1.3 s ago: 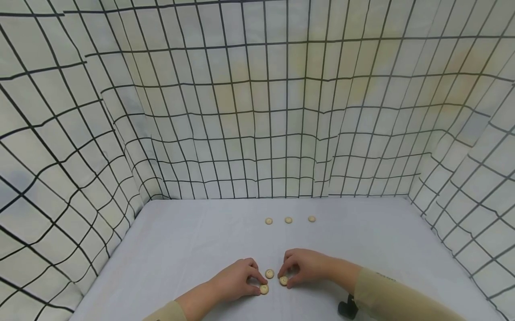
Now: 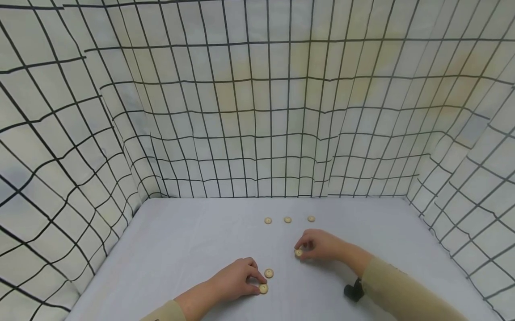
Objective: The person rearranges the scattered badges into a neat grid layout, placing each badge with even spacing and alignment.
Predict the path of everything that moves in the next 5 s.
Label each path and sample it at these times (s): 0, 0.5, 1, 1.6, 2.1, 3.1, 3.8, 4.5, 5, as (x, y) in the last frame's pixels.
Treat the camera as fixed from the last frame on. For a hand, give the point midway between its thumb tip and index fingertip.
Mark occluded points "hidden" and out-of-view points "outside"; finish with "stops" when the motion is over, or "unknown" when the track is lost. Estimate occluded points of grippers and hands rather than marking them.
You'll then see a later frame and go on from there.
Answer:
round cream badge: (299, 252) (309, 238) (315, 230) (315, 231) (315, 231) hidden hidden (316, 231) (316, 231)
right hand: (287, 254) (298, 239) (304, 231) (304, 231) (304, 230) (292, 234) (272, 252) (259, 269) (258, 273)

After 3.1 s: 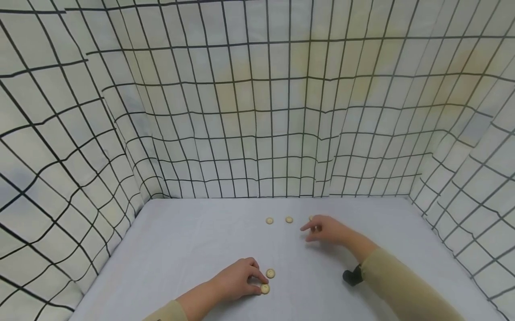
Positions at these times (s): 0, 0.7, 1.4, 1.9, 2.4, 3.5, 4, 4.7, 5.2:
round cream badge: (270, 273) (270, 273) (270, 273) (270, 274) (270, 274) (271, 268) (277, 254) (289, 237) (293, 233)
right hand: (293, 234) (273, 252) (261, 269) (260, 273) (261, 273) (261, 267) (267, 254) (279, 237) (282, 235)

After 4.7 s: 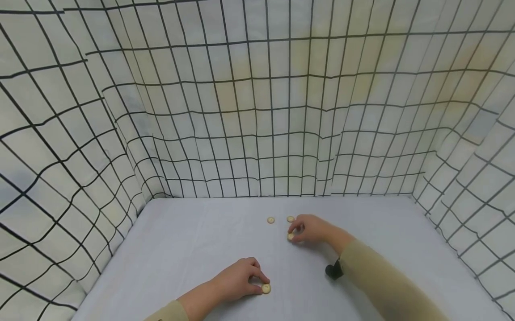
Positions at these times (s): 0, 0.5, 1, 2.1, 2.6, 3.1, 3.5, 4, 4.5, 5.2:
right hand: (280, 237) (284, 234) (282, 233) (282, 230) (288, 226) (298, 227) (304, 228) stops

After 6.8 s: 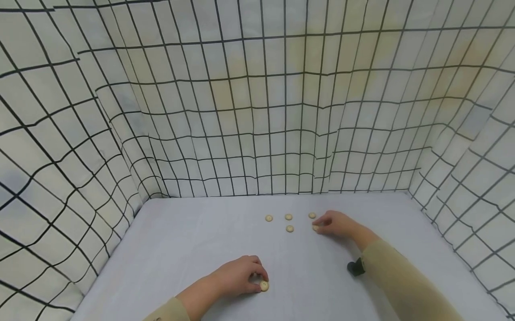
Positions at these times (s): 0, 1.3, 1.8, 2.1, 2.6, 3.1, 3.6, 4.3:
round cream badge: (264, 285) (263, 267) (263, 249) (263, 243) (265, 232) (266, 230) (267, 229) hidden
left hand: (254, 286) (253, 266) (254, 250) (254, 243) (255, 233) (256, 230) (257, 229) unknown

